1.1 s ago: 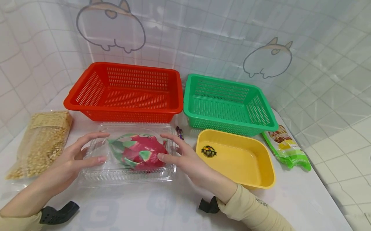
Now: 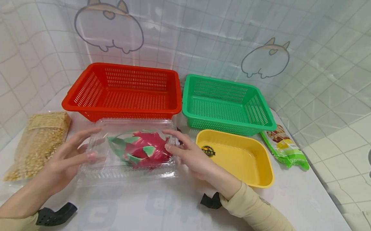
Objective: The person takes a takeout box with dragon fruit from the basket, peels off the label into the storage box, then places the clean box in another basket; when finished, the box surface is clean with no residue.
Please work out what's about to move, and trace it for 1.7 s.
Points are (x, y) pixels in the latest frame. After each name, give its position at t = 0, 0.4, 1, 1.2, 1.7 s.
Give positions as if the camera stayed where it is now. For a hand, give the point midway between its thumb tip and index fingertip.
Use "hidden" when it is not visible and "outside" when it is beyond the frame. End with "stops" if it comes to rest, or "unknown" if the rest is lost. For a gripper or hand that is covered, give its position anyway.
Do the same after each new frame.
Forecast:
clear plastic takeout box with dragon fruit: (131, 150) (137, 145) (142, 137) (145, 132) (164, 118)
left hand: (88, 142) (83, 138) (87, 135) (96, 124) (127, 104)
right hand: (158, 139) (165, 133) (173, 126) (176, 122) (194, 109)

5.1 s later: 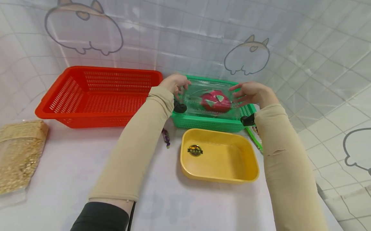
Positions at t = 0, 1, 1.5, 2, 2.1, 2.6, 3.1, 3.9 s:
left hand: (184, 85) (184, 90) (184, 90) (184, 91) (184, 91) (186, 92) (188, 99) (168, 118)
right hand: (228, 92) (225, 94) (226, 98) (227, 98) (226, 99) (227, 99) (228, 102) (227, 111)

